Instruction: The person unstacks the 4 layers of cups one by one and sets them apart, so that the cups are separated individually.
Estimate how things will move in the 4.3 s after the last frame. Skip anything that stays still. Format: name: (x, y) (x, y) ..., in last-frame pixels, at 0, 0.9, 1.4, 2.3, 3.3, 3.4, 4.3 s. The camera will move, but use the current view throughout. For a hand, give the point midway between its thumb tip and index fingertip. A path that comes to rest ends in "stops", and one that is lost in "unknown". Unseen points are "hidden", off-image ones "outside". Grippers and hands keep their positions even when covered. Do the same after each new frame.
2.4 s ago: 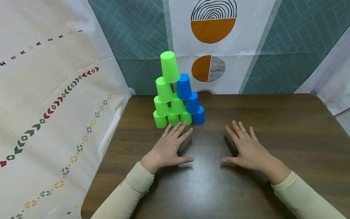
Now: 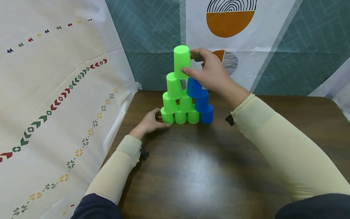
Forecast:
green plastic cup: (182, 61) (182, 60) (230, 52) (277, 102) (278, 103) stops
right hand: (185, 59) (180, 60) (226, 56) (278, 103) (280, 97) (280, 92) (225, 80)

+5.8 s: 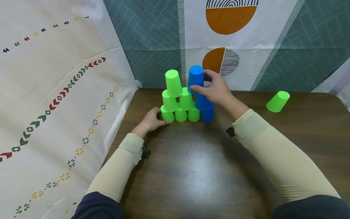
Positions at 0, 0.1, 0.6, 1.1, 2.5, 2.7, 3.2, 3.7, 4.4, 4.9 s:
blue plastic cup: (196, 79) (198, 77) (218, 72) (251, 74) (312, 97) (313, 100) (309, 108) (305, 112) (300, 116) (300, 116)
right hand: (193, 79) (196, 77) (216, 72) (248, 73) (308, 94) (310, 97) (310, 109) (309, 111) (313, 101) (261, 78)

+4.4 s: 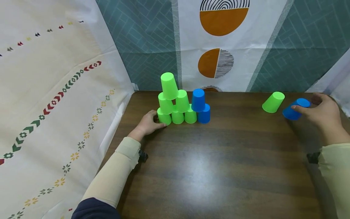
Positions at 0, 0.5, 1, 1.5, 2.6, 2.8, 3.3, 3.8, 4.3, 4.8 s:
green plastic cup: (169, 86) (169, 86) (169, 86) (169, 86) (174, 81) (182, 78) (208, 77) (238, 82) (268, 92) (293, 106)
right hand: (305, 99) (255, 77) (206, 83) (177, 86) (171, 81) (179, 78) (207, 77) (237, 81) (268, 93) (291, 106)

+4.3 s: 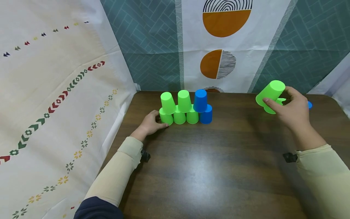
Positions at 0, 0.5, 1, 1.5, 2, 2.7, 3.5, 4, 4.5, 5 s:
green plastic cup: (270, 93) (295, 107) (312, 118) (317, 122) (316, 124) (319, 125) stops
right hand: (270, 94) (293, 108) (319, 118) (325, 122) (321, 127) (316, 102) (232, 97) (209, 97) (200, 97) (198, 96)

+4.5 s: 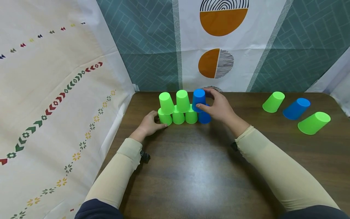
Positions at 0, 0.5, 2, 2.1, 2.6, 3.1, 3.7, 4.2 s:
blue plastic cup: (199, 100) (198, 99) (270, 105) (275, 107) (302, 120) (319, 130) (331, 136) (331, 137)
right hand: (198, 97) (196, 96) (273, 100) (279, 102) (309, 115) (326, 125) (336, 129) (339, 131)

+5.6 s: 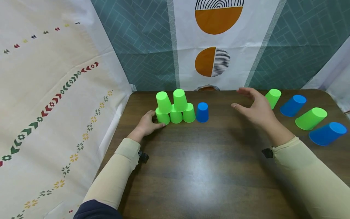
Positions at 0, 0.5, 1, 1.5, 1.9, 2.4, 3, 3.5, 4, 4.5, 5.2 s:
green plastic cup: (180, 100) (180, 100) (180, 100) (180, 99) (183, 99) (198, 96) (224, 101) (254, 103) (271, 108) (277, 111) (278, 112)
right hand: (235, 96) (204, 98) (184, 99) (176, 97) (180, 96) (196, 94) (225, 98) (255, 100) (275, 104) (282, 106) (283, 109)

